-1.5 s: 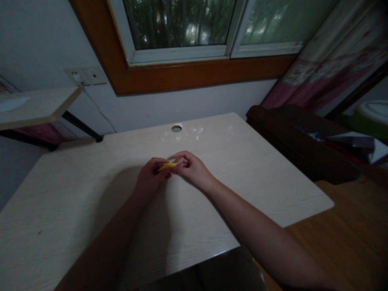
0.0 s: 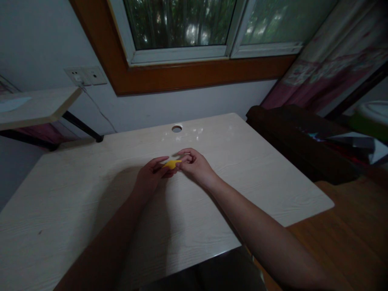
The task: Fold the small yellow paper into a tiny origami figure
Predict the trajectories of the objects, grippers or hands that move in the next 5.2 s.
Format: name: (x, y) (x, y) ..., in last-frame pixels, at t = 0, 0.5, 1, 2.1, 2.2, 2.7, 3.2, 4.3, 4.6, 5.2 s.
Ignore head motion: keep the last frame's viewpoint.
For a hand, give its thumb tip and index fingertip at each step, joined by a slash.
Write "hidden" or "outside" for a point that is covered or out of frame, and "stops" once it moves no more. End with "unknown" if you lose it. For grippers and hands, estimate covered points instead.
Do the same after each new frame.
small yellow folded paper: (172, 164) (173, 162) (173, 166) (173, 168) (174, 169) (177, 171) (172, 166) stops
left hand: (170, 166)/(168, 158) (169, 168)/(164, 151) (173, 168)/(173, 171) (170, 167)/(172, 171) (170, 167)/(172, 170) (172, 172)/(171, 165) (168, 168)/(165, 165) (167, 169)/(168, 166) stops
right hand: (177, 165)/(179, 155) (180, 159)/(185, 149) (177, 164)/(180, 154) (176, 166)/(176, 163) (176, 165)/(175, 164) (175, 165)/(179, 164) (177, 164)/(174, 164) (174, 169)/(173, 166) stops

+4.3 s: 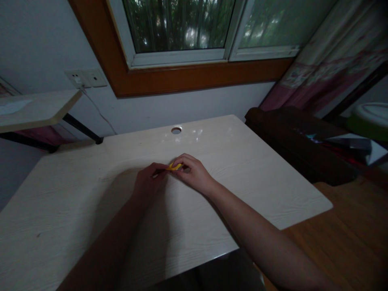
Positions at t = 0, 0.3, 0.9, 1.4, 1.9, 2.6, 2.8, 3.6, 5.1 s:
left hand: (167, 171)/(167, 168) (167, 172)/(169, 169) (168, 172)/(168, 170) (168, 171)/(168, 170) (169, 173)/(170, 171) (170, 172)/(169, 171) (168, 169)/(168, 167) (168, 167)/(165, 167) (163, 163)/(159, 161)
right hand: (174, 171)/(172, 169) (173, 172)/(174, 171) (173, 170)/(174, 169) (175, 171)/(172, 172) (176, 171)/(174, 173) (175, 171)/(173, 172) (175, 165)/(176, 163) (172, 168)/(171, 169) (178, 160)/(177, 163)

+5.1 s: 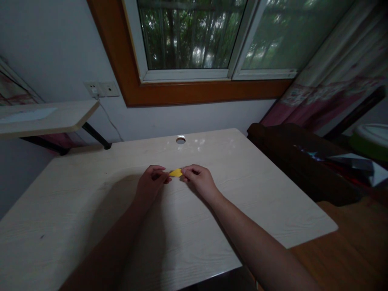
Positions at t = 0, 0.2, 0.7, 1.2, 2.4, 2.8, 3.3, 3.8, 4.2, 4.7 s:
left hand: (169, 172)/(164, 170) (163, 169)/(164, 169) (175, 184)/(175, 187) (176, 182)/(175, 187) (171, 177)/(171, 185) (171, 176)/(171, 184) (171, 177)/(171, 183) stops
right hand: (183, 170)/(182, 172) (184, 169)/(183, 172) (180, 173)/(181, 176) (177, 175)/(177, 177) (181, 169)/(179, 172) (178, 174)/(177, 176) stops

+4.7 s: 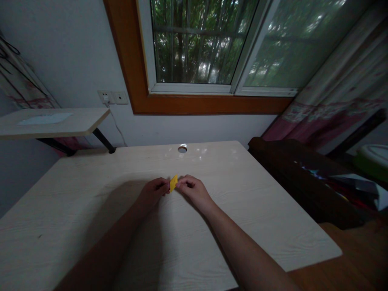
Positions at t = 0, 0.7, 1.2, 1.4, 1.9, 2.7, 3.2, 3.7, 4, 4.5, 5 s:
left hand: (170, 185)/(171, 189) (170, 187)/(171, 184) (170, 187)/(170, 183) (170, 187)/(171, 183) (171, 188)/(171, 182) (171, 189)/(170, 184) (169, 188)/(169, 184) (170, 185)/(171, 185) (173, 189)/(172, 184) (172, 189)/(169, 177) (175, 191)/(172, 177)

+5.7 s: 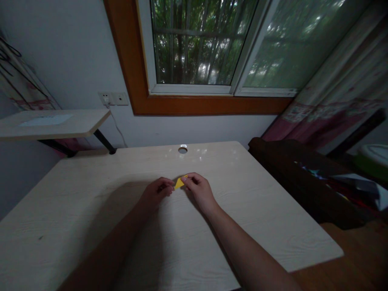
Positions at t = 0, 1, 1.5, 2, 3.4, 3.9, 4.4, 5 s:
left hand: (172, 188)/(173, 184) (173, 188)/(171, 192) (171, 185)/(172, 189) (173, 187)/(173, 190) (172, 186)/(171, 192) (171, 185)/(172, 184) stops
right hand: (183, 178)/(183, 180) (179, 183)/(178, 185) (181, 181)/(180, 183) (179, 184)/(177, 186) (179, 186)/(182, 177) (178, 187)/(177, 184) (177, 187)/(175, 185) (180, 183)/(178, 181)

